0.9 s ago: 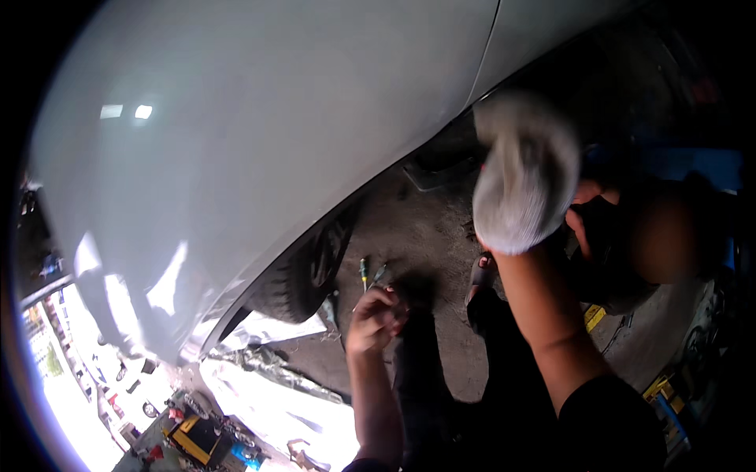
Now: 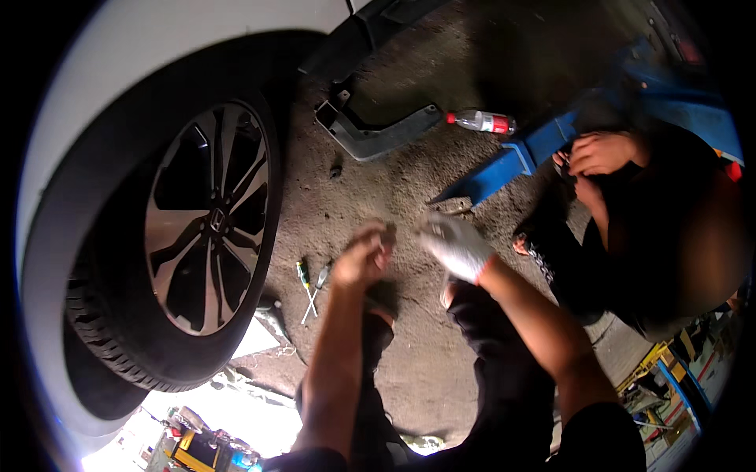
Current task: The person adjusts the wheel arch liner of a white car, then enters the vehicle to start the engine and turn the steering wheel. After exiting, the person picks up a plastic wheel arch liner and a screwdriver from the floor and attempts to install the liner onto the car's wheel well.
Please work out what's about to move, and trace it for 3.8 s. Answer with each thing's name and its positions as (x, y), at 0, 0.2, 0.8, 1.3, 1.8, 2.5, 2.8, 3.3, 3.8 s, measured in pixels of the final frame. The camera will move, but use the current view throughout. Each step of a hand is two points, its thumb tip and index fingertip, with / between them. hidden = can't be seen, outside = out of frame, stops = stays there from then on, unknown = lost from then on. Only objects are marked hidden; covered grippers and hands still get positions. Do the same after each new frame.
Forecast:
dark plastic mud flap liner: (376, 143) (376, 143) (376, 143) (376, 143) (376, 143) (376, 143) (376, 143) (397, 189) (366, 168)
bunch of small metal screws: hidden (368, 164) (361, 182) (364, 184) (348, 184) (370, 183) hidden hidden hidden
left hand: (371, 241)/(379, 226) (357, 165)/(365, 157) (358, 171)/(372, 171) (359, 190)/(366, 176) (353, 195)/(356, 186) (365, 198)/(361, 191) (372, 180)/(371, 165) (386, 170)/(383, 165) (343, 168)/(342, 165)
right hand: (417, 237)/(419, 235) (389, 173)/(387, 170) (388, 185)/(387, 184) (389, 185)/(386, 174) (402, 195)/(402, 189) (429, 136)/(411, 109) (412, 139)/(403, 131) (414, 181)/(396, 173) (383, 182)/(395, 149)

